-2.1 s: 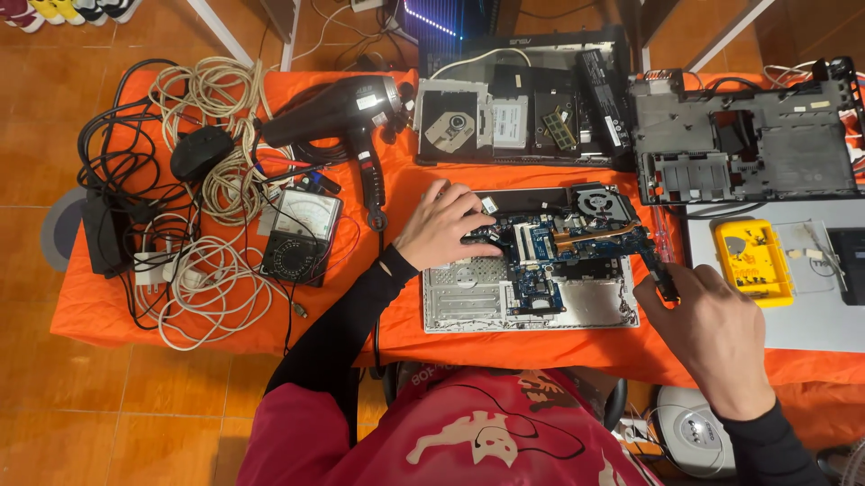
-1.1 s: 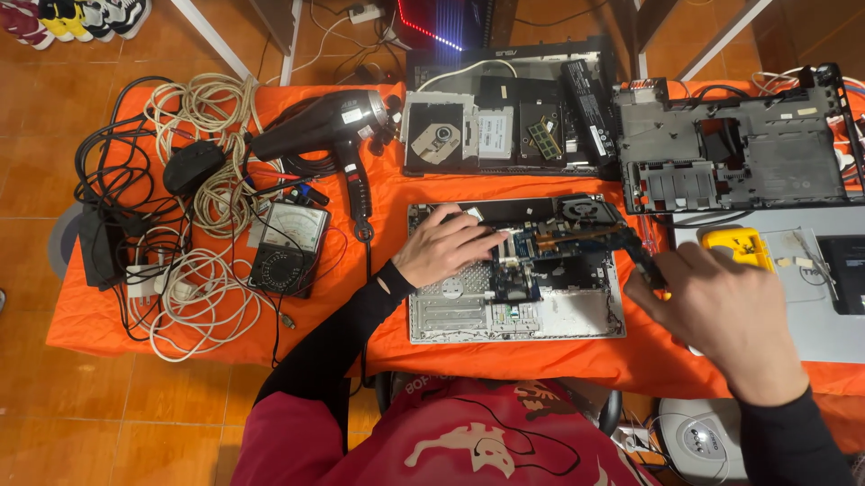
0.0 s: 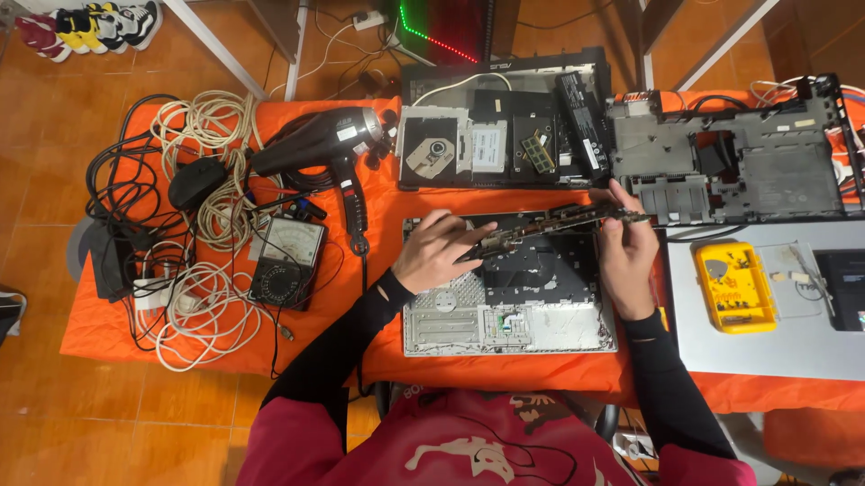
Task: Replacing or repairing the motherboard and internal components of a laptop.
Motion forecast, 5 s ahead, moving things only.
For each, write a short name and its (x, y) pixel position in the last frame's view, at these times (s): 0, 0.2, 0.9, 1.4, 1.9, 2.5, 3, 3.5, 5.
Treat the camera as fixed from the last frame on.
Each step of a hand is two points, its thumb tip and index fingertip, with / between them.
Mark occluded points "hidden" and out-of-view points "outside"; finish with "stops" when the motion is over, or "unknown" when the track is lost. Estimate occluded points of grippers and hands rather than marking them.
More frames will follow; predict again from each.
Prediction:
left hand: (479, 260)/(491, 222) (481, 262)/(490, 221) (481, 254)/(490, 220) (478, 259)/(490, 230) (470, 258)/(484, 232) (476, 245)/(486, 220) (475, 246)/(487, 221) (468, 251)/(479, 240) (470, 250)/(482, 238)
right hand: (607, 215)/(613, 182) (603, 218)/(621, 181) (601, 216)/(616, 182) (606, 222)/(624, 187) (601, 223)/(630, 183) (519, 302)/(521, 268) (503, 296)/(496, 267) (507, 276)/(503, 256) (508, 262)/(506, 246)

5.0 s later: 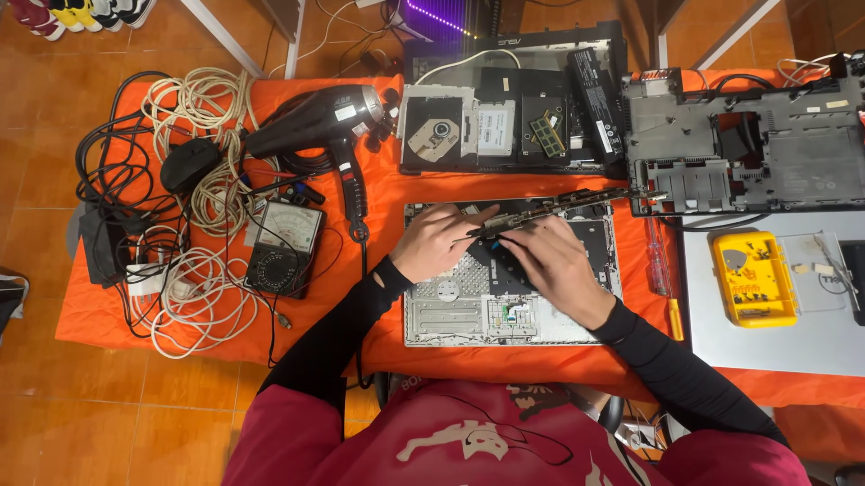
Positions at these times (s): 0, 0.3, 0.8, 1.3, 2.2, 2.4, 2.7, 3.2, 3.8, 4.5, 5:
left hand: (472, 235)/(484, 223) (474, 235)/(480, 227) (475, 235)/(482, 224) (477, 230)/(477, 225) (476, 234)/(490, 208) (476, 234)/(492, 210) (475, 235)/(494, 205) (476, 235)/(494, 210) (480, 235)/(495, 210) (475, 235)/(475, 229) (480, 245)/(492, 214)
right hand: (509, 248)/(508, 232) (509, 247)/(515, 237) (513, 237)/(527, 236) (508, 230)/(521, 236) (498, 228)/(511, 232) (497, 229)/(511, 234) (495, 231)/(512, 235) (497, 232)/(508, 236) (500, 234)/(509, 232) (504, 240)/(513, 235) (498, 245)/(507, 241)

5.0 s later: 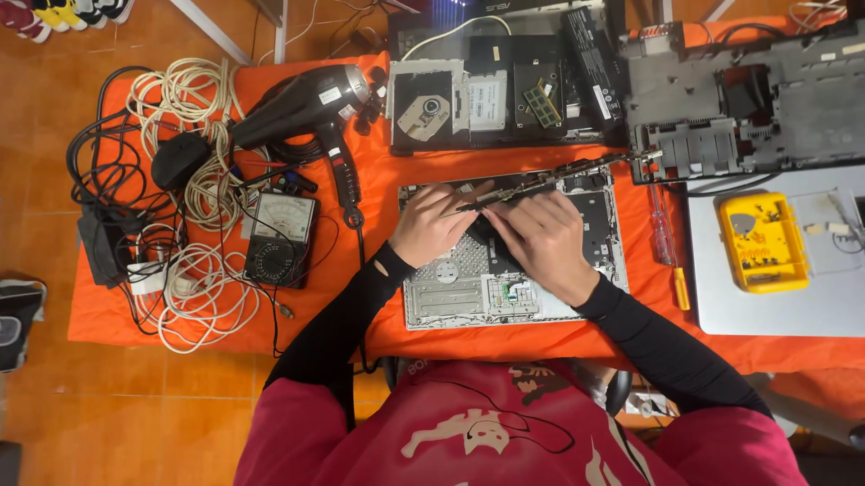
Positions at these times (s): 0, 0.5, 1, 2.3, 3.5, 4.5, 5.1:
blue laptop motherboard: (547, 180) (551, 180) (553, 178) (577, 192) (580, 209) (577, 228) (570, 236)
left hand: (474, 215)/(483, 182) (476, 213)/(482, 196) (479, 210)/(478, 196) (489, 222)/(497, 191) (492, 229)/(508, 198) (502, 241)/(517, 202) (503, 246)/(514, 207)
right hand: (490, 214)/(499, 209) (488, 216)/(497, 211) (489, 223)/(499, 206) (658, 148)/(621, 151) (637, 193)/(625, 160) (637, 182)/(630, 160) (625, 192)/(626, 167)

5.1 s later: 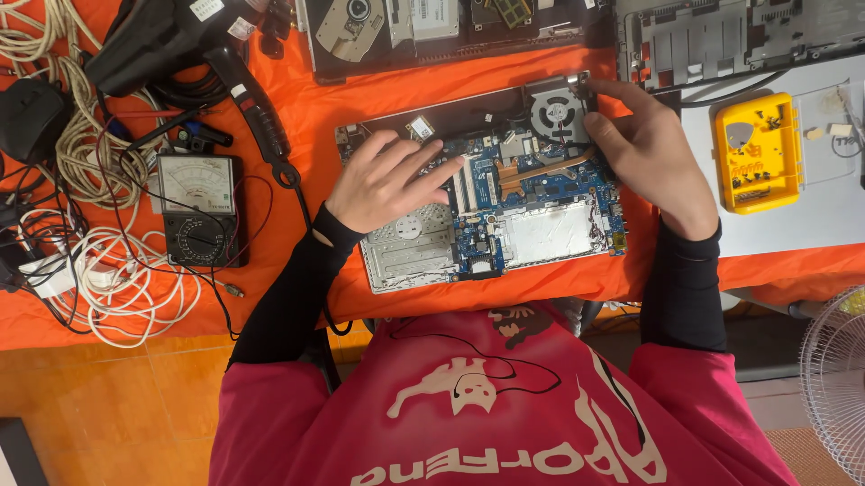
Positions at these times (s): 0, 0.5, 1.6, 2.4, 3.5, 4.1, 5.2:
blue laptop motherboard: (524, 184) (516, 185) (515, 182) (518, 184) (522, 185) (518, 182) (474, 182)
left hand: (450, 201)/(458, 154) (445, 214)/(453, 159) (498, 123)/(497, 103) (519, 124)/(517, 120) (516, 125)/(508, 121) (506, 127)/(507, 119) (384, 182)/(377, 149)
right hand: (590, 123)/(593, 84) (581, 125)/(597, 97) (579, 122)/(597, 98) (579, 123)/(599, 100) (579, 127)/(598, 107) (576, 126)/(598, 108) (483, 161)/(480, 119)

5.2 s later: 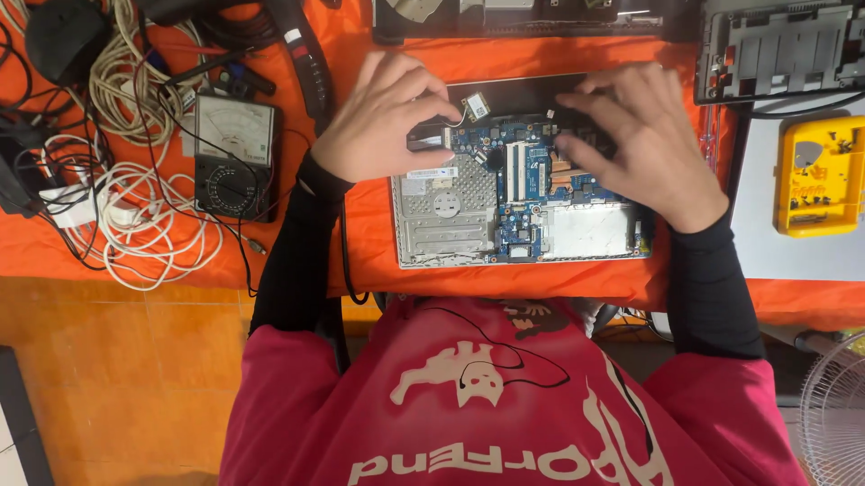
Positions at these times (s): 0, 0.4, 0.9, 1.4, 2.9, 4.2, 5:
blue laptop motherboard: (546, 171) (558, 173) (566, 176) (574, 178) (558, 177) (550, 179) (543, 180)
left hand: (447, 158)/(447, 122) (477, 172)/(496, 128) (509, 175)/(529, 109) (571, 198)/(592, 116) (490, 178)/(515, 110) (523, 198)/(525, 114) (502, 239)/(527, 114)
right hand: (560, 150)/(566, 105) (662, 95)/(645, 82) (632, 110)/(632, 83) (635, 113)/(644, 81) (584, 168)/(590, 119) (572, 138)/(580, 128) (560, 145)/(566, 134)

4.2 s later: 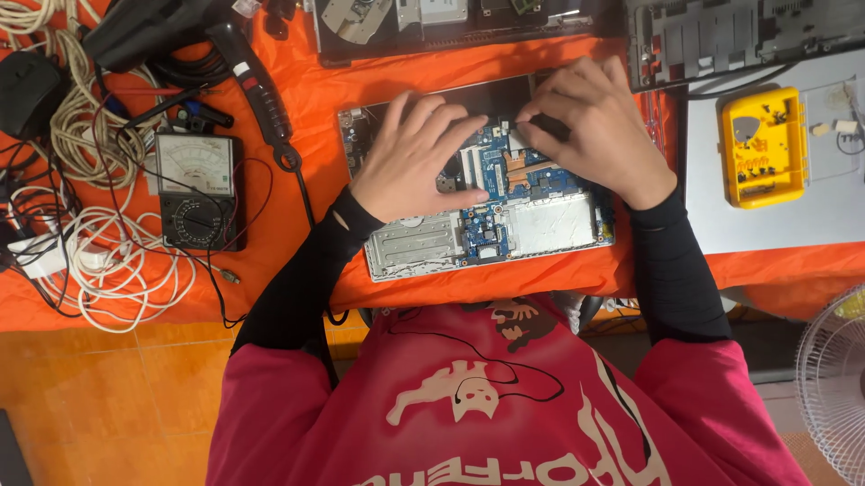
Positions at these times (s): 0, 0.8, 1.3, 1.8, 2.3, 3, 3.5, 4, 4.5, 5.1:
left hand: (484, 195)/(475, 114) (470, 237)/(476, 114) (471, 239)/(480, 116) (476, 239)/(481, 112) (475, 238)/(485, 116) (474, 222)/(489, 129) (469, 234)/(483, 130) (461, 228)/(464, 110) (383, 121)/(365, 72) (453, 212)/(468, 144)
right hand: (524, 132)/(530, 121) (514, 140)/(518, 129) (513, 141)/(518, 129) (512, 137)/(520, 128) (515, 136)/(524, 129) (546, 147)/(552, 136) (506, 224)/(510, 207) (505, 225)/(513, 211) (506, 227)/(511, 218) (509, 223)/(517, 211)

